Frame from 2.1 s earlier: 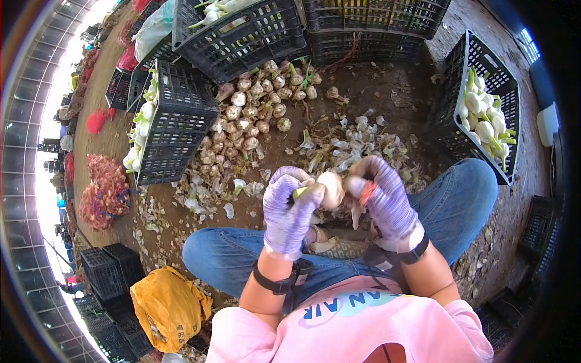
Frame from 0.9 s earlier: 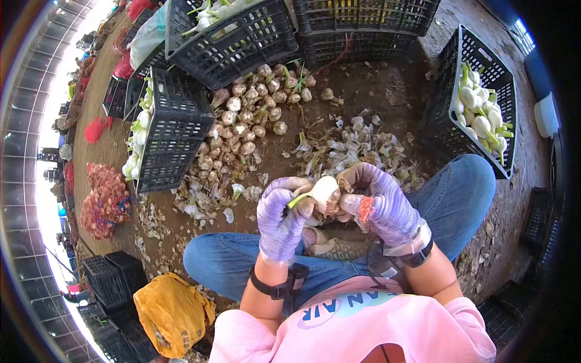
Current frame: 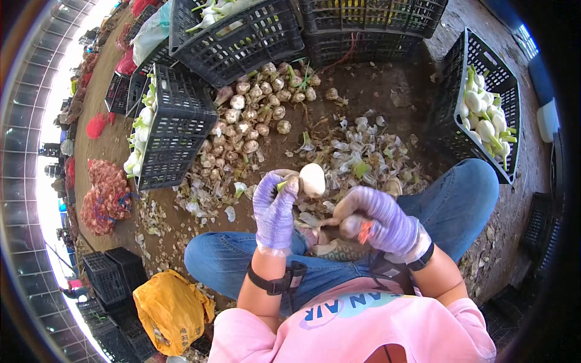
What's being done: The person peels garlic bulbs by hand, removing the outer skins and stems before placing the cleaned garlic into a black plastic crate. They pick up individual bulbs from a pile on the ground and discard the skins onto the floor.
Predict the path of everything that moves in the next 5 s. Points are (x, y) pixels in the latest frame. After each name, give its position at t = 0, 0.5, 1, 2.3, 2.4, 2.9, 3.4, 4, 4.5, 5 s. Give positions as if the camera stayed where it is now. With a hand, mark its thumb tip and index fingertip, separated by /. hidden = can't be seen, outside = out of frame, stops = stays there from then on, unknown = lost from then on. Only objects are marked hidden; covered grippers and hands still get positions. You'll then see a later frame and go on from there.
garlic bulb with short green stem: (284, 127) (284, 127) (289, 127) (325, 195) (333, 189) (333, 189) (306, 165) (333, 153) (329, 142) hidden
left hand: (294, 179)/(293, 177) (259, 82)/(249, 81) (289, 121)/(285, 121) (307, 169)/(330, 177) (305, 172)/(323, 170) (329, 198)/(326, 182) (282, 174)/(292, 155) (313, 152)/(320, 148) (310, 135)/(314, 139) (324, 70)/(318, 58)
right hand: (346, 221)/(341, 216) (354, 170)/(350, 163) (346, 160)/(339, 153) (357, 201)/(349, 187) (357, 194)/(351, 179) (390, 167)/(371, 162) (359, 202)/(376, 158) (350, 162)/(349, 145) (349, 152)/(349, 144) (360, 139)/(356, 138)

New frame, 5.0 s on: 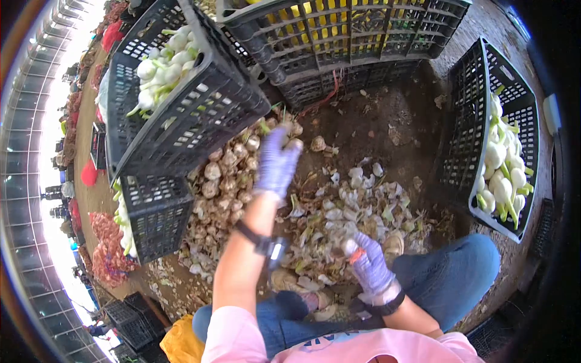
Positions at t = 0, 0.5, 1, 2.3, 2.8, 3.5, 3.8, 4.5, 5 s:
garlic bulb with pale green stem: (318, 143) (313, 190) (305, 251) (312, 290) (310, 281) (324, 285) (314, 290) (298, 292) (288, 254)
left hand: (300, 146)/(291, 127) (288, 172)/(295, 157) (313, 295)/(292, 268) (308, 350)/(290, 333) (280, 308)/(304, 288) (290, 343)/(299, 317) (294, 339)/(301, 306) (261, 355)/(272, 307) (255, 294)/(272, 282)
right hand: (347, 250)/(345, 240) (342, 250)/(340, 243) (324, 288)/(320, 272) (321, 348)/(316, 328) (321, 339)/(318, 324) (347, 349)/(331, 330) (321, 355)/(315, 340) (360, 340)/(355, 309) outside/(288, 357)

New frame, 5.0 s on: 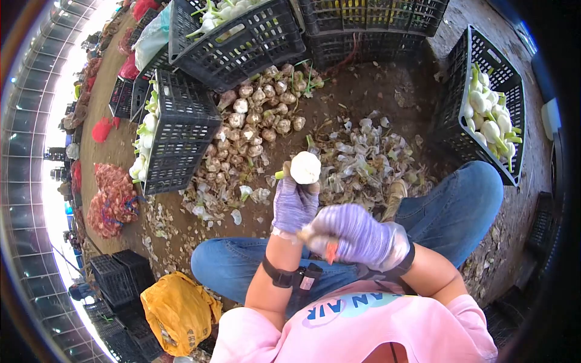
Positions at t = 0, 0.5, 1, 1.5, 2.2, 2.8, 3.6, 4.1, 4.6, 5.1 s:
garlic bulb with pale green stem: (305, 168) (294, 166) (312, 173) (330, 241) (326, 232) (319, 233) (321, 245) (318, 237) (318, 230) (301, 222)
small garlic bulb: hidden (302, 156) (315, 148) (335, 206) (336, 207) (325, 208) (329, 217) (331, 210) (326, 207) (305, 194)
left hand: (280, 166)/(296, 161) (301, 159)/(294, 148) (321, 157)/(312, 139) (341, 224)/(329, 196) (344, 223)/(326, 190) (342, 223)/(322, 191) (330, 226)/(326, 196) (318, 210)/(324, 189) (328, 212)/(328, 187) (289, 200)/(294, 178)
right hand: (317, 241)/(311, 230) (345, 179)/(346, 172) (339, 183)/(342, 167) (352, 203)/(348, 189) (351, 204)/(349, 194) (353, 203)/(342, 188) (350, 220)/(341, 209) (359, 212)/(337, 194) (372, 195)/(354, 188) (399, 164)/(395, 145)

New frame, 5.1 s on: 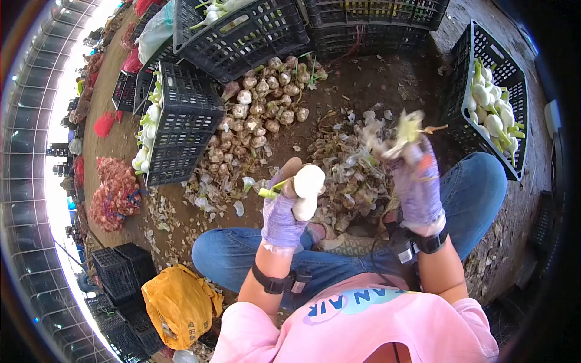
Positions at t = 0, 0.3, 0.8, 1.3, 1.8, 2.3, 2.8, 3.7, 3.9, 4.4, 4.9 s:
garlic bulb with pale green stem: (304, 208) (290, 164) hidden hidden hidden hidden hidden hidden hidden hidden hidden
small garlic bulb: (309, 180) (296, 138) hidden hidden hidden hidden hidden hidden hidden hidden hidden
large garlic bulb with thick stem: hidden hidden hidden (274, 100) (346, 160) (340, 190) (343, 180) (334, 184) (335, 187) (335, 178) (330, 182)
left hand: (292, 184)/(297, 163) (274, 128)/(280, 123) (258, 92)/(251, 91) (267, 100)/(262, 94) (354, 186)/(340, 140) (350, 213)/(335, 168) (312, 169)/(335, 163) (347, 209)/(330, 160) (347, 204)/(337, 167) (344, 201)/(328, 160) (306, 181)/(321, 159)
right hand: (403, 151)/(399, 132) (353, 191)/(353, 176) (352, 167)/(349, 168) (347, 156)/(348, 144) (370, 163)/(353, 143) (361, 182)/(353, 168) (364, 185)/(359, 163) (363, 187)/(359, 161) (356, 192)/(354, 170) (349, 190)/(351, 177) (394, 151)/(395, 134)

